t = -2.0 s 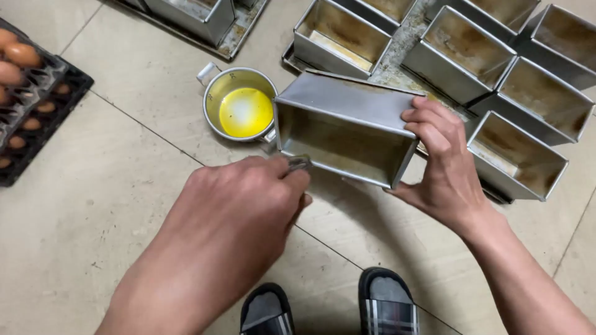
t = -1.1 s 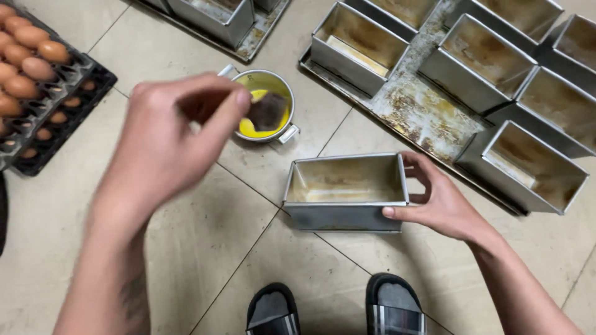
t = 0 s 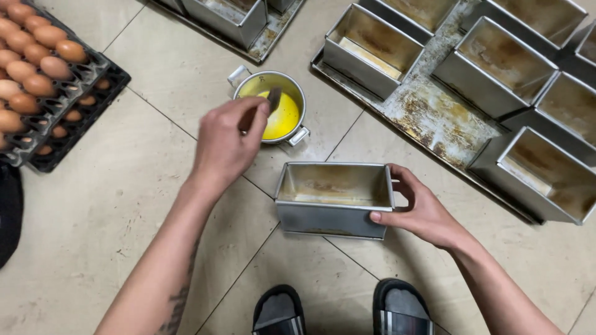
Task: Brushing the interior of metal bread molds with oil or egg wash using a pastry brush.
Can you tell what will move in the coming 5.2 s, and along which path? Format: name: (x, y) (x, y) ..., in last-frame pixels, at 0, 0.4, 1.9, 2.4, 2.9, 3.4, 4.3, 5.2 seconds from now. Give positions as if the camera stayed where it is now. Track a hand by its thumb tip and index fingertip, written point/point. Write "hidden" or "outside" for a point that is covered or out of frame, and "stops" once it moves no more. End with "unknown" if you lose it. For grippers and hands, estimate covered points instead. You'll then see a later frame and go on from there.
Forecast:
pastry brush: (265, 105) (339, 200) (334, 191) (329, 187) (322, 185) (334, 195) (369, 244) (369, 200)
rectangular metal bread mold: (334, 198) (328, 231) (359, 243) (367, 240) (380, 233) (401, 229) (398, 235) (372, 255)
left hand: (262, 108)/(267, 107) (355, 203)/(346, 218) (368, 185)/(360, 208) (361, 182)/(357, 199) (351, 168)/(348, 189) (351, 184)/(340, 207) (382, 242)/(371, 254) (382, 202)/(391, 209)
right hand: (373, 217)/(384, 171) (377, 242)/(363, 182) (425, 248)/(391, 184) (434, 247)/(397, 184) (454, 245)/(422, 177) (478, 240)/(443, 172) (474, 236)/(427, 178) (437, 252)/(396, 193)

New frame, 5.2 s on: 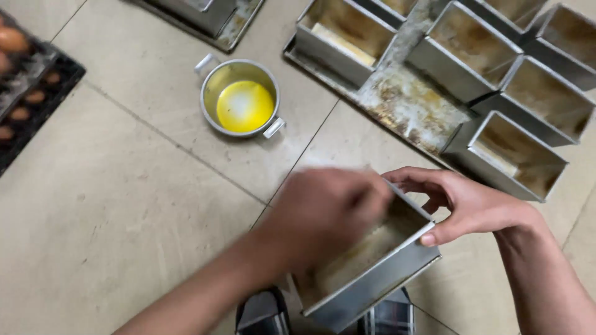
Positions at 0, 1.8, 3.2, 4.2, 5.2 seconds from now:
pastry brush: (359, 198) (249, 95) (360, 178) (334, 155) (319, 163)
rectangular metal bread mold: (363, 253) (445, 100) (418, 100) stops
rectangular metal bread mold: (465, 52) (465, 52) (348, 151) (340, 149) (341, 147)
left hand: (372, 200)/(380, 206) (253, 87)/(253, 89) (346, 181)/(356, 177) (343, 144)/(337, 149) (315, 144)/(309, 152)
right hand: (424, 244)/(381, 188) (471, 141)/(507, 75) (348, 211)/(393, 147) (343, 212)/(391, 157) (356, 206)/(403, 150)

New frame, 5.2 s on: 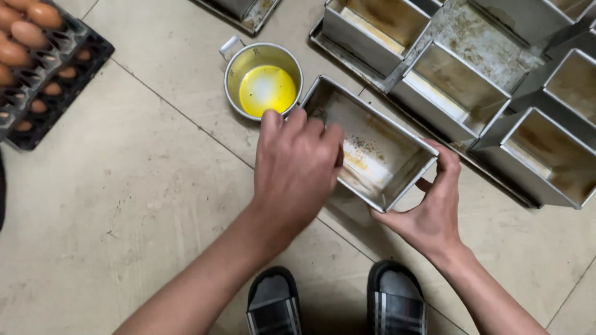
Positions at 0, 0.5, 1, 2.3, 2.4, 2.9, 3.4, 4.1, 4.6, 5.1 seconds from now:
pastry brush: (339, 158) (353, 187) (333, 127) (317, 137) (316, 137) (315, 141) (313, 146) (337, 155) (355, 171) (354, 163)
rectangular metal bread mold: (363, 144) (356, 144) (359, 141) (364, 139) (356, 141) (365, 157) (371, 167) (358, 172) (359, 171) (360, 163)
left hand: (336, 138)/(329, 146) (375, 188)/(384, 188) (333, 149)/(338, 155) (336, 122)/(340, 122) (356, 158)/(363, 159) (326, 134)/(329, 136) (325, 131)/(323, 138) (341, 154)/(334, 160) (357, 173)/(346, 181) (351, 165)/(345, 169)
right hand: (376, 203)/(432, 148) (372, 190)/(429, 145) (367, 202)/(430, 150) (370, 200)/(442, 144) (369, 204)/(439, 145) (385, 219)/(437, 127) (392, 224)/(431, 137) (387, 234)/(412, 130) (397, 228)/(409, 124) (400, 225)/(413, 119)

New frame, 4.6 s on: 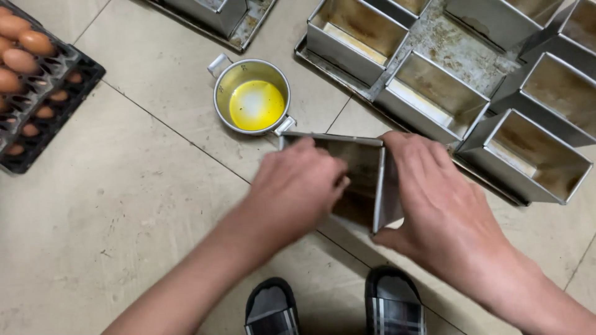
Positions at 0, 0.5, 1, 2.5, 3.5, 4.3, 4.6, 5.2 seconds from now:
pastry brush: (339, 181) (338, 173) (448, 211) (420, 154) (237, 92) (225, 83) (284, 133) (363, 198)
rectangular metal bread mold: (343, 180) (344, 172) (403, 73) (410, 80) (405, 107) (369, 129) (369, 130) (336, 147)
left hand: (341, 182)/(331, 190) (335, 175)/(330, 178) (451, 240)/(464, 212) (410, 180)/(404, 184) (237, 85)/(242, 88) (229, 80)/(234, 68) (293, 134)/(307, 124) (359, 236)/(353, 231)
right hand: (382, 234)/(386, 134) (385, 230)/(389, 129) (430, 149)/(482, 134) (429, 145)/(498, 140) (397, 165)/(476, 127) (375, 180)/(430, 134) (383, 183)/(432, 120) (366, 193)/(400, 140)

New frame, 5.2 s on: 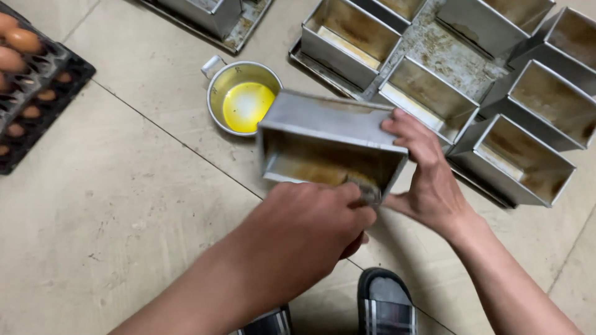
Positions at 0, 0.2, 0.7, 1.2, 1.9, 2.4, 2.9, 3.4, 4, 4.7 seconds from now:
pastry brush: (361, 197) (361, 186) (350, 177) (333, 171) (296, 144) (310, 160) (305, 170) (335, 192) (349, 206) (259, 101)
rectangular metal bread mold: (332, 147) (326, 147) (329, 143) (335, 139) (341, 136) (335, 139) (335, 140) (330, 137) (334, 136) (329, 187)
left hand: (357, 234)/(351, 229) (351, 215)/(350, 212) (340, 195)/(338, 193) (324, 191)/(333, 186) (294, 166)/(301, 154) (296, 174)/(300, 179) (289, 198)/(291, 197) (328, 225)/(322, 223) (341, 250)/(351, 228) (264, 92)/(261, 93)
right hand: (361, 192)/(396, 140) (361, 194)/(397, 148) (359, 190)/(398, 144) (367, 184)/(406, 137) (379, 176)/(410, 133) (371, 181)/(394, 135) (372, 182)/(393, 139) (371, 175)/(396, 129) (360, 181)/(401, 120) (365, 215)/(377, 158)

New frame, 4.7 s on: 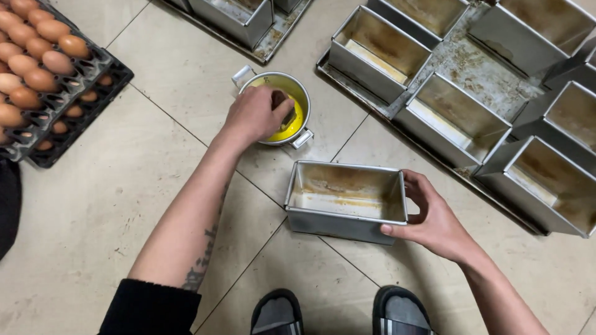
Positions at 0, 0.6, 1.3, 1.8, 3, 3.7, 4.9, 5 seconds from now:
pastry brush: (283, 112) (275, 107) (357, 227) (350, 206) (356, 217) (361, 251) (348, 217) (349, 223)
rectangular metal bread mold: (346, 201) (339, 204) (342, 247) (352, 257) (365, 253) (385, 245) (409, 248) (415, 248)
left hand: (289, 103)/(286, 104) (275, 107)/(279, 108) (371, 231)/(363, 245) (378, 216)/(368, 237) (371, 218)/(364, 226) (371, 255)/(365, 258) (360, 213)/(344, 227) (369, 222)/(362, 234)
right hand: (382, 233)/(399, 175) (379, 229)/(392, 176) (400, 257)/(376, 194) (411, 259)/(375, 200) (426, 268)/(391, 194) (446, 255)/(407, 188) (473, 257)/(438, 182) (478, 254)/(439, 185)

